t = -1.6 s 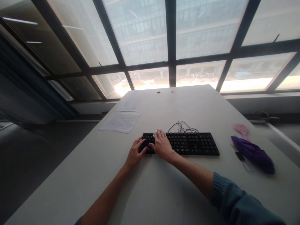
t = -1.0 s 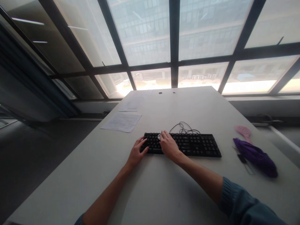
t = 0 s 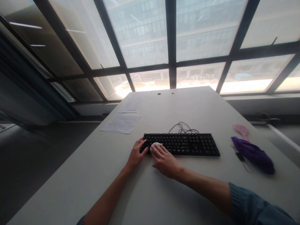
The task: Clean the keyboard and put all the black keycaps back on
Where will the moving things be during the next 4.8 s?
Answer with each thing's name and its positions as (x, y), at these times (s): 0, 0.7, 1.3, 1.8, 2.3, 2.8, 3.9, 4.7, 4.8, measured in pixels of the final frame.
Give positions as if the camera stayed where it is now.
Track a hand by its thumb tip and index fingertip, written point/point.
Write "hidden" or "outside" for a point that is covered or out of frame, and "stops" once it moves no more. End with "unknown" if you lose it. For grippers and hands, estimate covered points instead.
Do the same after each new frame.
white cleaning wipe: (155, 146) (152, 148) (158, 149) (162, 150) (151, 149) (167, 150) (155, 149) (161, 145) (156, 144)
right hand: (152, 166)/(150, 151) (156, 151)/(155, 150) (161, 152)/(158, 151) (166, 151)/(164, 152) (153, 151)/(153, 151) (171, 151)/(168, 151) (158, 152)/(157, 151) (161, 152)/(159, 142) (154, 154)/(154, 143)

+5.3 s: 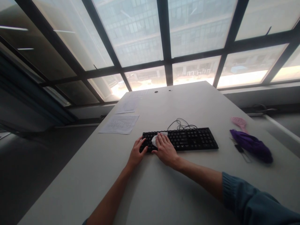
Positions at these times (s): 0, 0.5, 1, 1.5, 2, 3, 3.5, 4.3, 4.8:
white cleaning wipe: (158, 139) (160, 136) (153, 137) (173, 134) (168, 138) (185, 139) (182, 139) (169, 141) (176, 141)
right hand: (152, 150)/(156, 137) (155, 143)/(159, 132) (151, 146)/(153, 134) (168, 141)/(171, 131) (162, 148)/(165, 136) (179, 149)/(180, 138) (176, 149)/(177, 140) (163, 159)/(161, 143) (174, 152)/(170, 142)

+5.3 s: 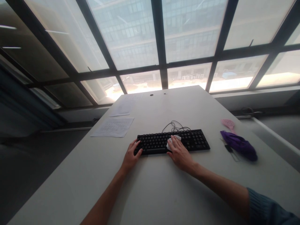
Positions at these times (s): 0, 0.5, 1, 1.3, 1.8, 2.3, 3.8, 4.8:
white cleaning wipe: (172, 142) (156, 138) (165, 132) (156, 135) (157, 135) (171, 135) (178, 142) (164, 145)
left hand: (141, 148)/(140, 141) (141, 149)/(141, 141) (141, 149)/(141, 142) (141, 149)/(141, 141) (141, 149)/(141, 142) (141, 149)/(140, 141) (141, 149)/(141, 141) (152, 155)/(155, 147)
right hand: (168, 152)/(168, 140) (151, 146)/(154, 136) (159, 137)/(165, 128) (151, 139)/(156, 130) (152, 141)/(157, 132) (168, 140)/(170, 132) (170, 159)/(167, 146) (159, 153)/(158, 140)

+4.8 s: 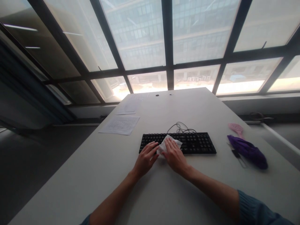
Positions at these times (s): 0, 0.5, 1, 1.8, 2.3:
white cleaning wipe: (169, 145) (166, 147) (174, 145) (186, 144) (200, 134)
left hand: (157, 154)/(160, 146) (159, 154)/(162, 151) (172, 160)/(175, 156) (182, 151)/(185, 148) (183, 152)/(187, 148)
right hand: (163, 152)/(163, 140) (163, 154)/(157, 149) (177, 158)/(172, 162) (184, 152)/(179, 151) (205, 137)/(198, 134)

